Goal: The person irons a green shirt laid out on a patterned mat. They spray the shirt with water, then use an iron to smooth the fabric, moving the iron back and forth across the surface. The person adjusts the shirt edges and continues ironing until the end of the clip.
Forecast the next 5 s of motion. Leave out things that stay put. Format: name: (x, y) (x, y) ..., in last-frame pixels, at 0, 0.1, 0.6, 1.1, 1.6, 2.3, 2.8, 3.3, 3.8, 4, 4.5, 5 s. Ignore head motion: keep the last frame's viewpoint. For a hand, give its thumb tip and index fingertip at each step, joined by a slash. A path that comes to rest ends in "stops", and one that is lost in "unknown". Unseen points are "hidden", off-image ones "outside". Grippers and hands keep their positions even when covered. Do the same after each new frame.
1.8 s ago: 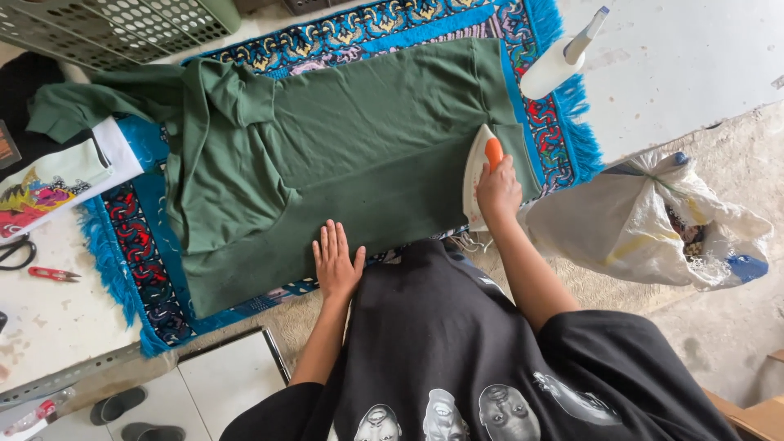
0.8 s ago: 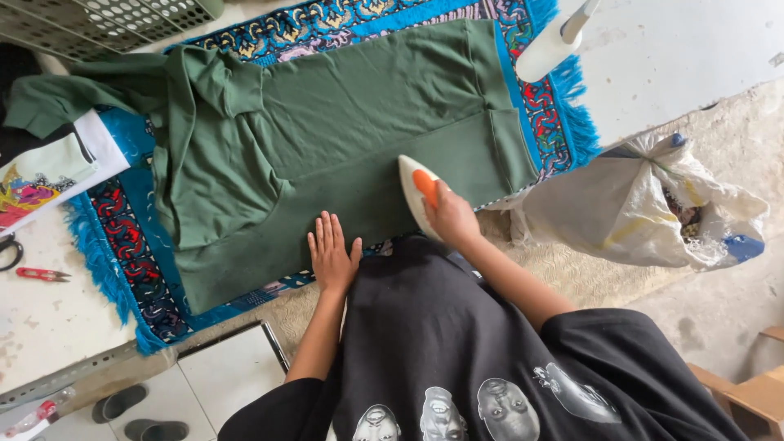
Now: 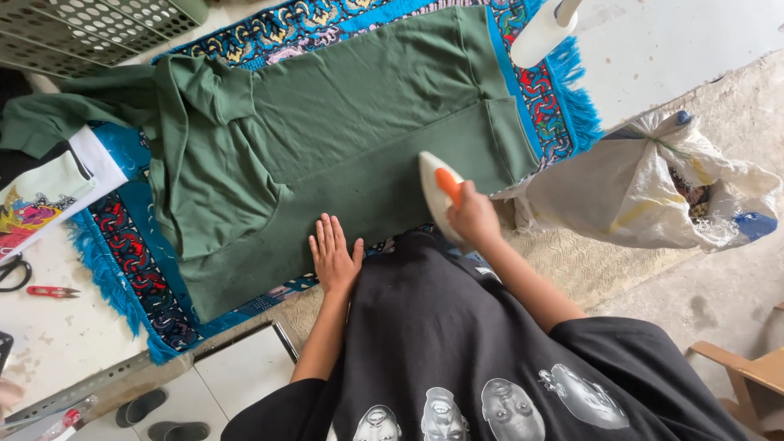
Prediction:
white iron with orange handle: (447, 197) (425, 205) (491, 178) (379, 229) (479, 177) (387, 198) (434, 164) (377, 194) (455, 164) (384, 198) (466, 177) (372, 222)
left hand: (361, 240)/(334, 216) (361, 240)/(334, 216) (360, 243)/(333, 218) (306, 286)/(288, 258) (261, 304)/(247, 278) (247, 308)/(230, 283) (244, 309)/(228, 283) (245, 308)/(227, 283) (248, 295)/(230, 278) (284, 273)/(263, 252) (312, 266)/(286, 240) (313, 276)/(287, 246)
right hand: (453, 208)/(464, 194) (430, 220)/(437, 203) (491, 185)/(505, 175) (384, 239)/(386, 219) (484, 179)/(498, 170) (397, 209)/(398, 197) (442, 167)/(450, 160) (387, 202)/(389, 191) (458, 166)/(471, 152) (388, 206)/(397, 186) (474, 182)/(483, 172) (372, 237)/(380, 221)

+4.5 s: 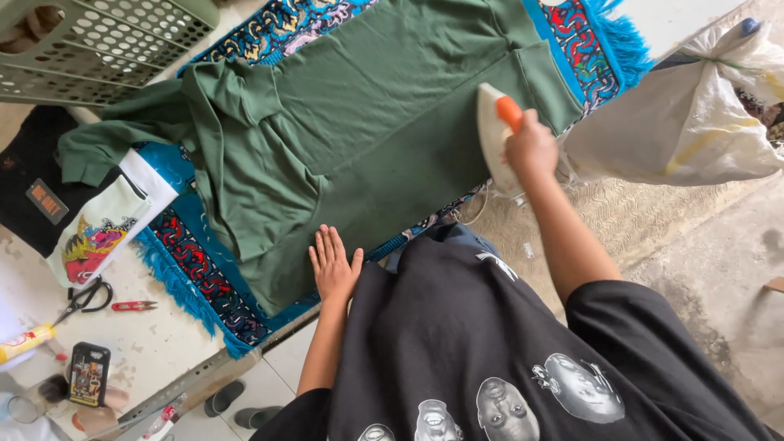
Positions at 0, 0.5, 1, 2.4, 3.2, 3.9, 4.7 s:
white iron with orange handle: (505, 136) (414, 197) (499, 125) (398, 168) (442, 134) (476, 110) (473, 112)
right hand: (513, 139)/(523, 128) (417, 213)/(422, 196) (503, 126)/(513, 116) (405, 170)/(410, 152) (447, 135)/(452, 121) (479, 117)/(466, 95) (482, 118)/(465, 102)

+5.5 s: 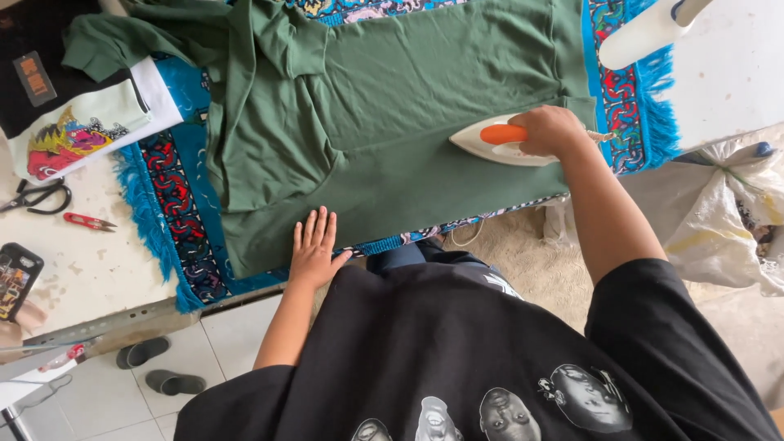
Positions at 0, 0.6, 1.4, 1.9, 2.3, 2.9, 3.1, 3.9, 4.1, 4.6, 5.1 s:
white iron with orange handle: (510, 140) (438, 196) (484, 169) (507, 181) (479, 197) (537, 171) (459, 182) (466, 147) (422, 171) (534, 148) (432, 207)
right hand: (522, 147)/(507, 126) (442, 205)/(430, 195) (486, 176)/(493, 159) (518, 186)/(520, 172) (484, 211)/(489, 195) (543, 172)/(547, 158) (469, 193)/(467, 179) (480, 150)/(475, 146) (430, 174)/(425, 171) (546, 153)/(546, 138) (443, 210)/(441, 195)

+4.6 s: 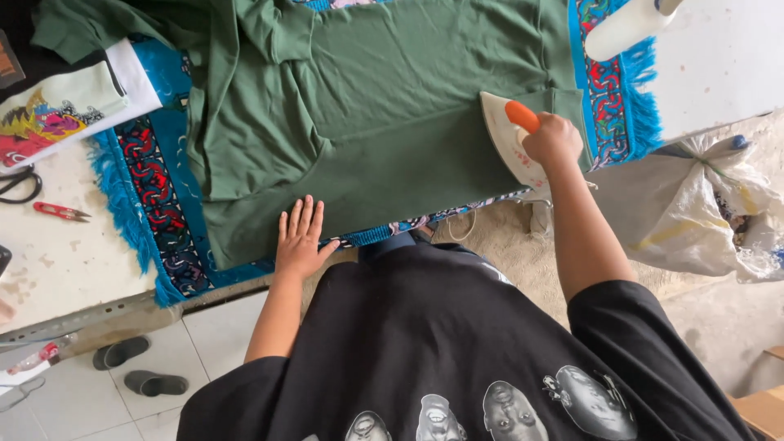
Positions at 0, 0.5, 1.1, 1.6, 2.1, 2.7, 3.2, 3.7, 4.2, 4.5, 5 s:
white iron with orange handle: (521, 140) (420, 198) (520, 168) (392, 170) (388, 154) (390, 160) (392, 159) (382, 169) (328, 194) (305, 208) (301, 215)
left hand: (338, 244)/(321, 204) (338, 243)/(320, 204) (331, 244)/(305, 209) (243, 250)/(213, 238) (222, 262)/(215, 245) (221, 265)/(214, 248) (219, 262)/(207, 247) (238, 249)/(226, 252) (217, 256)/(221, 260) (229, 262)/(222, 260) (230, 269)/(223, 265)
right hand: (532, 144)/(532, 130) (431, 201)/(429, 187) (519, 172)/(526, 157) (402, 172)/(396, 166) (397, 159)/(390, 145) (400, 168)/(395, 149) (406, 171)/(398, 152) (393, 172)/(393, 171) (336, 196)/(333, 194) (315, 213)/(314, 210) (309, 220)/(308, 213)

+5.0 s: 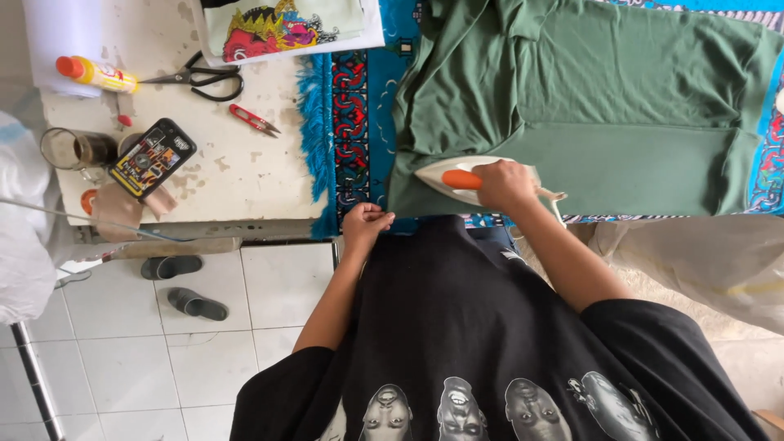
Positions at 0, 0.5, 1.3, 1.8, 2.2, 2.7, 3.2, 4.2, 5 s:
white iron with orange handle: (474, 181) (487, 179) (517, 179) (465, 204) (560, 187) (491, 206) (671, 208) (572, 164) (586, 154)
left hand: (395, 215)/(381, 210) (391, 214)/(379, 210) (390, 215)/(378, 211) (388, 215)/(377, 210) (386, 214)/(375, 209) (385, 212)/(374, 208) (378, 211)/(370, 207) stops
right hand: (484, 188)/(480, 181) (499, 188)/(492, 178) (526, 190)/(521, 179) (473, 213)/(468, 206) (566, 199)/(570, 180) (496, 217)/(494, 208) (682, 214)/(691, 205) (585, 168)/(583, 155) (603, 157)/(595, 159)

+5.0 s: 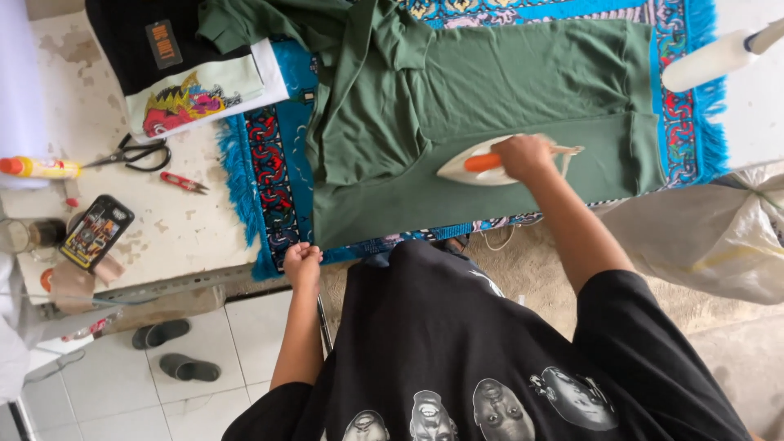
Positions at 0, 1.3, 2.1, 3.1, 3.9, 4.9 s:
white iron with orange handle: (494, 160) (451, 181) (383, 211) (387, 205) (369, 228) (412, 225)
left hand: (316, 249)/(308, 245) (359, 248)/(352, 245) (324, 251)/(319, 249) (322, 250)/(317, 250) (303, 257)/(307, 257) (315, 257)/(318, 257)
right hand: (509, 160)/(504, 163) (456, 187)/(453, 178) (385, 218)/(383, 208) (387, 212)/(389, 200) (377, 234)/(376, 230) (418, 232)/(416, 227)

